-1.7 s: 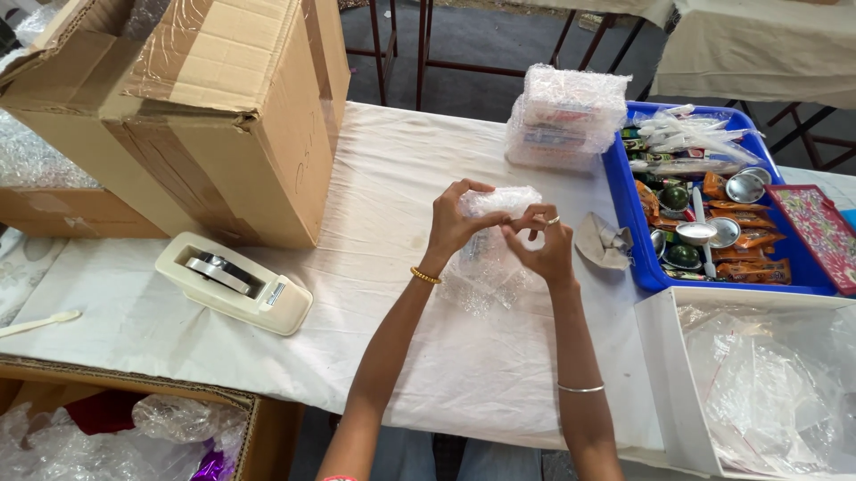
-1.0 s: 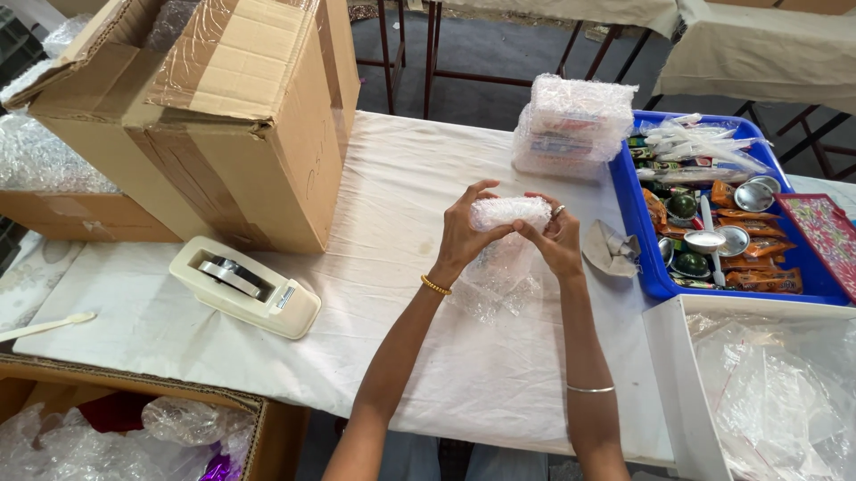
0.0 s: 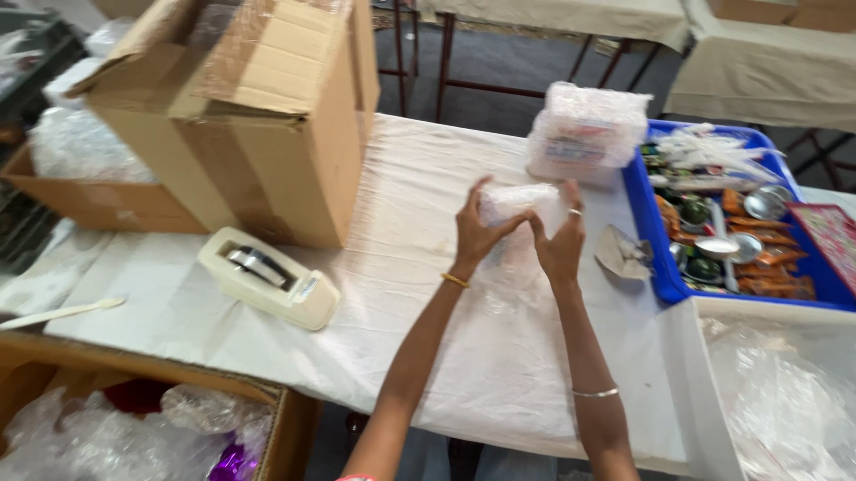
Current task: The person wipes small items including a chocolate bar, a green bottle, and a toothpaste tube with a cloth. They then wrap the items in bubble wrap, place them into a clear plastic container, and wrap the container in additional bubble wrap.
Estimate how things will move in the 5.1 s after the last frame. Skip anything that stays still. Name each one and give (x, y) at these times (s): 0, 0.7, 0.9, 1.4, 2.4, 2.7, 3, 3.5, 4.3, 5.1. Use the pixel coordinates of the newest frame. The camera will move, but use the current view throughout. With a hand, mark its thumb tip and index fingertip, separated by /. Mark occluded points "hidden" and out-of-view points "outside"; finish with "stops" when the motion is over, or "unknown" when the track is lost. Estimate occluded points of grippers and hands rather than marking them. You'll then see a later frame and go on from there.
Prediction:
bubble-wrapped plastic container: (516, 237) (481, 238) (475, 237) (488, 240) (475, 250) (479, 249) (477, 251) (477, 247) (494, 240) (517, 236)
strip of clear tape: hidden (312, 273) (293, 260) (346, 275) (466, 215) (461, 220) (463, 223) hidden hidden hidden
left hand: (524, 218)/(486, 175) (435, 211)/(393, 204) (441, 209)/(398, 208) (444, 212)/(401, 214) (459, 219)/(417, 211) (462, 224)/(420, 209) (462, 227)/(420, 208) (462, 225)/(420, 207) (488, 257)/(466, 206) (514, 225)/(497, 194)
right hand: (516, 217)/(546, 184) (305, 270)/(321, 277) (306, 257)/(306, 259) (357, 286)/(363, 288) (463, 201)/(468, 214) (462, 215)/(477, 222) (465, 223)/(493, 232) (481, 237)/(516, 214) (510, 266)/(515, 225) (541, 269)/(544, 209)

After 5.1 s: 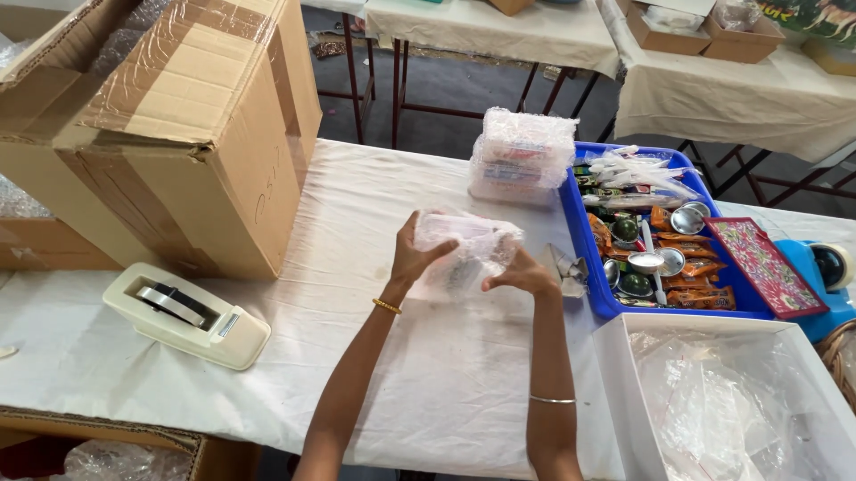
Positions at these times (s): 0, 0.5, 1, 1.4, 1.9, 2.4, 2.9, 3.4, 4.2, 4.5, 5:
bubble-wrapped plastic container: (461, 254) (459, 258) (458, 261) (455, 263) (455, 263) (451, 268) (450, 263) (453, 269) stops
left hand: (456, 244)/(440, 214) (461, 258)/(449, 212) (468, 275)/(452, 208) (462, 247)/(455, 231) (455, 233)/(446, 230) (457, 236)/(448, 235) (407, 215)/(427, 205) (449, 246)/(451, 235) (449, 244)/(449, 236) (447, 231)/(453, 241) (465, 238)/(453, 245)
right hand: (485, 286)/(488, 227) (461, 255)/(469, 221) (471, 241)/(476, 236) (472, 255)/(485, 217) (473, 239)/(483, 234) (456, 252)/(468, 222) (466, 237)/(471, 230) (467, 236)/(473, 230) (454, 257)/(459, 244) (456, 258)/(463, 248) (461, 257)/(475, 247)

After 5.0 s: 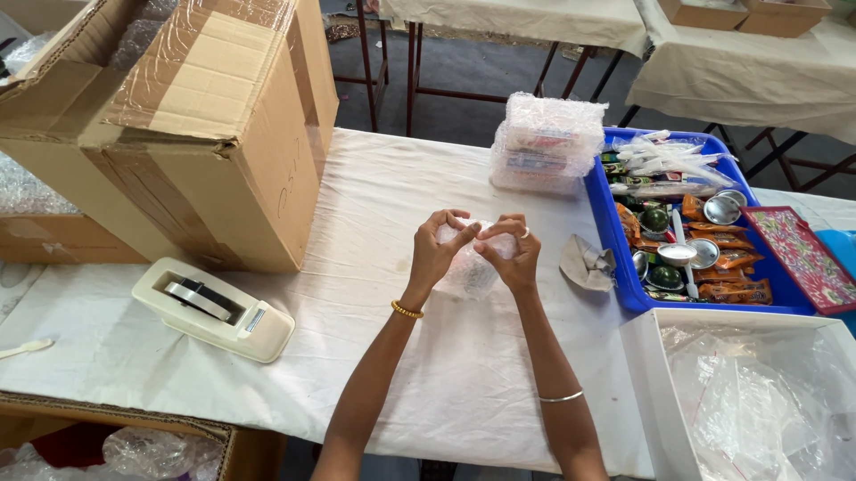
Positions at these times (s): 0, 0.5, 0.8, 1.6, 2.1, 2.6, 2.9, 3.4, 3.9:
left hand: (478, 227)/(466, 234) (479, 227)/(464, 220) (476, 233)/(472, 218) (474, 235)/(466, 220) (472, 241)/(463, 216) (483, 244)/(482, 225) (487, 248)/(483, 223) (487, 257)/(483, 227) (487, 247)/(483, 224)
right hand: (474, 246)/(488, 236) (474, 242)/(500, 225) (471, 243)/(500, 205) (473, 252)/(485, 221) (472, 251)/(494, 213) (481, 249)/(504, 213) (483, 249)/(498, 199) (485, 249)/(512, 192) (486, 245)/(514, 195)

